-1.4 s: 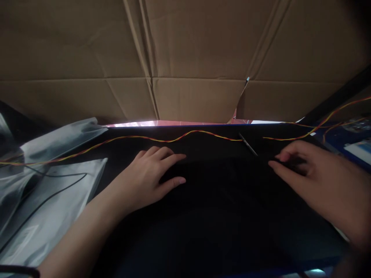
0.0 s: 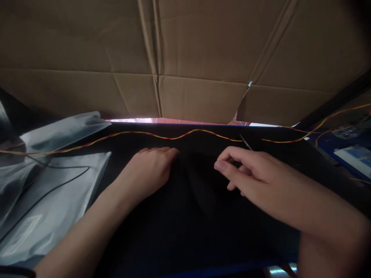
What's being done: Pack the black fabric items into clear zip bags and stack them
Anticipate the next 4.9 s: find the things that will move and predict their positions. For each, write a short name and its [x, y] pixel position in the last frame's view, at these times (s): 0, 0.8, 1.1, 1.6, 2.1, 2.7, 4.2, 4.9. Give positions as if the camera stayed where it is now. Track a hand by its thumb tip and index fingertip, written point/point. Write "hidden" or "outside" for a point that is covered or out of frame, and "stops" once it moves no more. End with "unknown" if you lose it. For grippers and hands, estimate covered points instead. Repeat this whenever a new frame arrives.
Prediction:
black fabric garment: [194, 184] [215, 177] [210, 183] [214, 190] [214, 190] [214, 190] [211, 164] [207, 195]
clear zip bag with barcode label: [55, 202] [55, 202] [55, 202] hidden hidden [167, 187] [164, 187] [167, 191]
left hand: [170, 159]/[179, 157] [217, 198]/[217, 165] [211, 195]/[217, 159] unknown
right hand: [218, 162]/[223, 171] [220, 150]/[223, 154] [217, 156]/[218, 160] [218, 158]/[223, 164] [217, 165]/[211, 155] [215, 167]/[202, 167] [208, 167]/[210, 153] [203, 195]/[195, 194]

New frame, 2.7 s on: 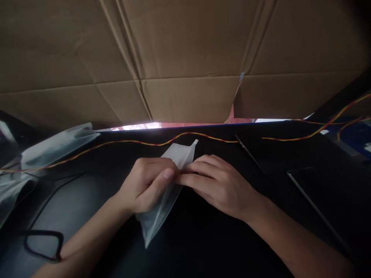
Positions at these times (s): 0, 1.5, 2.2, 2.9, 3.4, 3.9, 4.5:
black fabric garment: [188, 207] [190, 175] [184, 212] [176, 201] [178, 208] [169, 210] [170, 202]
clear zip bag with barcode label: [165, 193] [161, 193] [164, 197] [168, 193] [179, 199] [175, 211] [173, 205]
left hand: [174, 170]/[174, 187] [163, 177]/[157, 190] [181, 189]/[175, 199] [179, 236]/[191, 157] [202, 246]/[203, 162] [168, 243]/[190, 164] [167, 238]/[180, 158]
right hand: [187, 182]/[174, 182] [187, 179]/[192, 161] [178, 214]/[170, 211] [182, 205]/[173, 198] [168, 230]/[160, 192] [182, 227]/[162, 209] [189, 205]/[170, 192]

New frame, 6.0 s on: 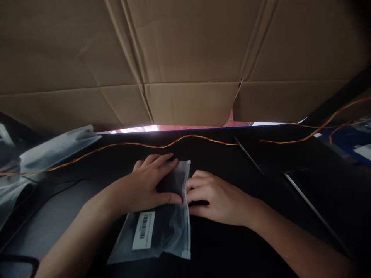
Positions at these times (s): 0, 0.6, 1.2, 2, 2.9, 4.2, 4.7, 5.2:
black fabric garment: [167, 215] [163, 213] [163, 227] [173, 210] [175, 231] hidden hidden [49, 207]
clear zip bag with barcode label: [158, 216] [159, 223] [161, 231] [171, 214] [176, 234] hidden hidden [47, 212]
left hand: [182, 198]/[178, 161] [178, 181]/[176, 160] [184, 168]/[182, 178] [170, 148]/[167, 161] [188, 164]/[184, 176] unknown
right hand: [185, 216]/[178, 215] [193, 222]/[183, 229] [191, 176]/[196, 180] [196, 236]/[197, 216] [191, 173]/[199, 181] [197, 177]/[206, 187] [197, 179]/[204, 188] [201, 172]/[203, 179]

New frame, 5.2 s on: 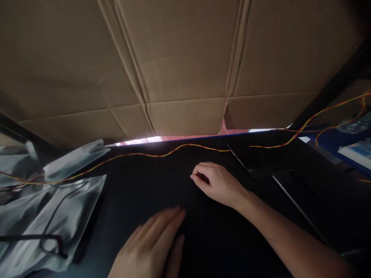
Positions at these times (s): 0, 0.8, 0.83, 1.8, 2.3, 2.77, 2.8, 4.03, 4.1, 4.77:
black fabric garment: [57, 224] [57, 224] [57, 224] [57, 224] [57, 224] hidden hidden [170, 188] [171, 186] [172, 205]
clear zip bag with barcode label: [55, 224] [55, 224] [55, 224] [55, 224] hidden hidden hidden [172, 198] [173, 195] [170, 218]
right hand: [193, 175]/[195, 181] [185, 186]/[184, 165] [185, 186]/[185, 165] [187, 188]/[186, 166] [187, 187]/[187, 165] [190, 188]/[187, 166] [191, 188]/[187, 166] [180, 203]/[180, 202] [180, 204]/[180, 203] [194, 176]/[188, 178]

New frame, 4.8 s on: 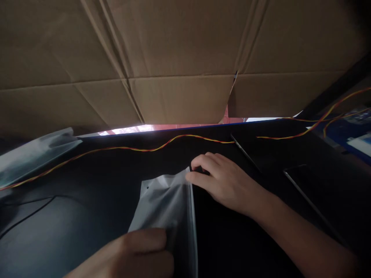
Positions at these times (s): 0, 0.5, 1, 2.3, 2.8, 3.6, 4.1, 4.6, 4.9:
black fabric garment: [168, 220] [179, 245] [184, 232] [187, 203] [193, 195] [182, 199] [189, 200] [181, 200] [189, 208]
clear zip bag with barcode label: [165, 224] [170, 236] [170, 237] outside stops
right hand: [196, 178]/[188, 180] [201, 194]/[206, 197] [184, 212]/[182, 194] [176, 233]/[178, 207] [187, 207]/[186, 199] [211, 178]/[206, 180] [224, 161]/[211, 149] [212, 191]/[208, 179] [215, 189]/[242, 199]

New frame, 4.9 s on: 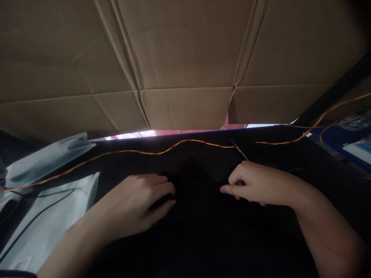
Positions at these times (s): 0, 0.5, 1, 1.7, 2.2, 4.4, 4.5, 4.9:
black fabric garment: [194, 205] [184, 206] [188, 217] [188, 216] [187, 217] [189, 207] [190, 198] [194, 196]
left hand: [170, 199]/[173, 201] [164, 240]/[171, 170] [182, 235]/[187, 175] [170, 188]/[171, 163] [151, 166]/[161, 156] unknown
right hand: [217, 189]/[242, 198] [211, 272]/[203, 252] [193, 209]/[184, 175] [200, 180]/[195, 162] [207, 165]/[200, 156] [237, 210]/[233, 204] [232, 203]/[232, 203] [225, 186]/[231, 181]

